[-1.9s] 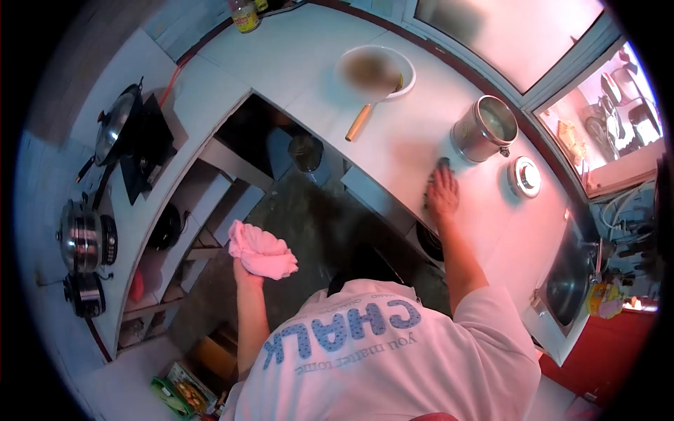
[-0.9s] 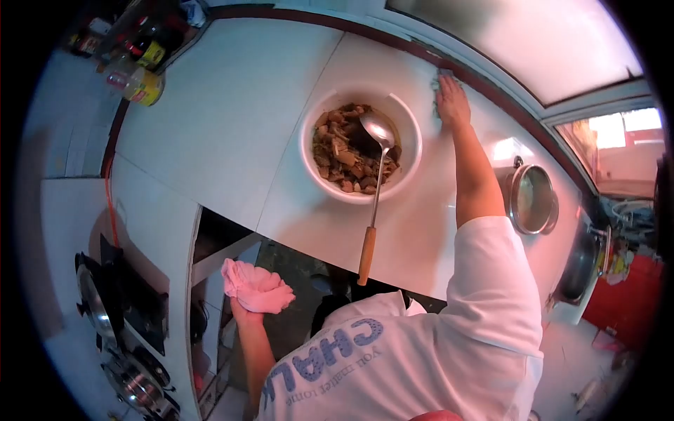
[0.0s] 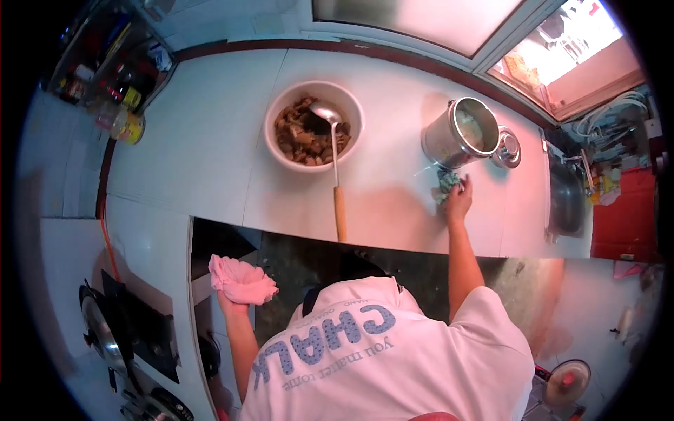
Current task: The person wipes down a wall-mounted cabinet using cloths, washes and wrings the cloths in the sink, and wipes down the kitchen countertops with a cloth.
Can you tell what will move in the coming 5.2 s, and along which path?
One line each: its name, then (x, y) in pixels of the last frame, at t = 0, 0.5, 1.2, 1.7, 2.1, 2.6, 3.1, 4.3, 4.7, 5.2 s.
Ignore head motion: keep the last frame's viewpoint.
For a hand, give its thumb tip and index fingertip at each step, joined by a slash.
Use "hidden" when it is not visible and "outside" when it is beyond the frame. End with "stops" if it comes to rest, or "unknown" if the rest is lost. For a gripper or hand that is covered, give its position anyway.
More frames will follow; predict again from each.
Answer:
pink cloth: (241, 281) (263, 235) (257, 238) (238, 292) (217, 333) (219, 349) (181, 315) (160, 252) (165, 256) (163, 257)
grey-green cloth: (447, 185) (435, 160) (452, 97) (419, 180) (324, 249) (350, 226) (254, 125) (324, 69) (203, 68) (162, 126)
small steel pot: (461, 133) (436, 109) (421, 103) stops
left hand: (219, 257)/(230, 276) (238, 213)/(251, 207) (238, 212)/(244, 225) (216, 277)/(223, 273) (190, 323)/(197, 310) (195, 344)/(198, 333) (161, 309)/(169, 301) (159, 250)/(153, 250) (164, 253)/(157, 253) (164, 253)/(156, 252)
right hand: (456, 186)/(467, 174) (442, 156)/(448, 137) (435, 94)/(429, 88) (421, 200)/(414, 183) (342, 244)/(330, 238) (332, 223)/(334, 210) (239, 142)/(247, 124) (306, 63)/(320, 64) (194, 78)/(196, 68) (167, 134)/(161, 133)

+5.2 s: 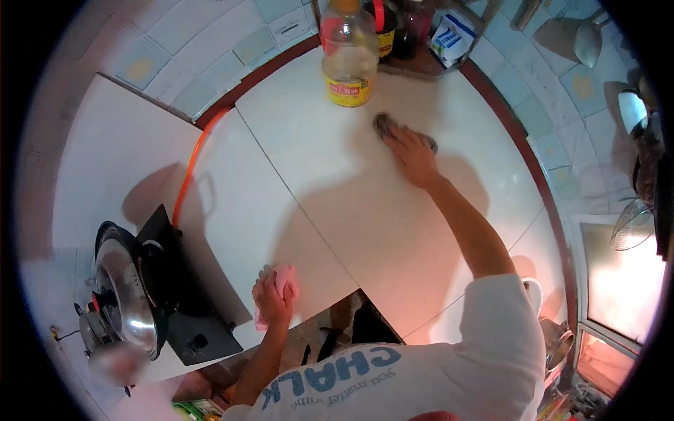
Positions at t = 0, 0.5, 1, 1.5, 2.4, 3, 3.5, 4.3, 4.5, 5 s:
pink cloth: (281, 288) (282, 288) (278, 291) (272, 300) (234, 345) (213, 338) (227, 364) (233, 401) (231, 384) (223, 372)
grey-green cloth: (398, 133) (337, 149) (306, 81) (210, 234) (257, 287) (292, 254) (274, 290) (442, 324) (380, 285) (439, 286)
left hand: (287, 285)/(274, 272) (288, 286)/(275, 273) (290, 292)/(277, 277) (287, 290)/(272, 275) (220, 337)/(225, 334) (199, 323)/(204, 321) (207, 359)/(210, 349) (215, 394)/(224, 395) (214, 379)/(223, 377) (209, 362)/(222, 362)
right hand: (396, 152)/(388, 137) (327, 182)/(321, 165) (277, 89)/(285, 80) (221, 250)/(209, 249) (270, 300)/(253, 294) (313, 256)/(302, 249) (288, 302)/(278, 293) (427, 317)/(438, 309) (374, 295)/(371, 282) (431, 291)/(435, 282)

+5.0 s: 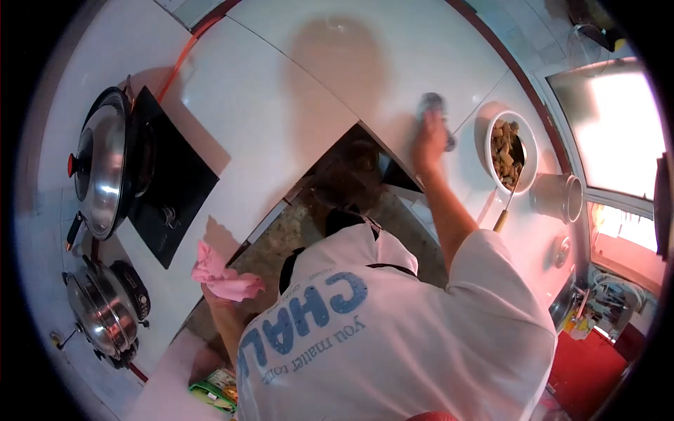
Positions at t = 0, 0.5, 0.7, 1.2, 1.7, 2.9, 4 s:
pink cloth: (223, 276) (230, 251) (227, 248) (229, 243) (229, 243) (244, 278) (242, 382)
grey-green cloth: (435, 116) (457, 122) (460, 108) (475, 113) (382, 92) (197, 90) (180, 252)
left hand: (207, 265)/(221, 262) (211, 239)/(222, 233) (211, 236)/(218, 228) (226, 230)/(223, 217) (215, 229)/(222, 220) (229, 286)/(230, 275) (236, 385)/(232, 381)
right hand: (429, 123)/(431, 112) (444, 125)/(452, 112) (449, 112)/(454, 103) (462, 111)/(475, 104) (387, 106)/(377, 92) (194, 113)/(181, 108) (188, 267)/(177, 259)

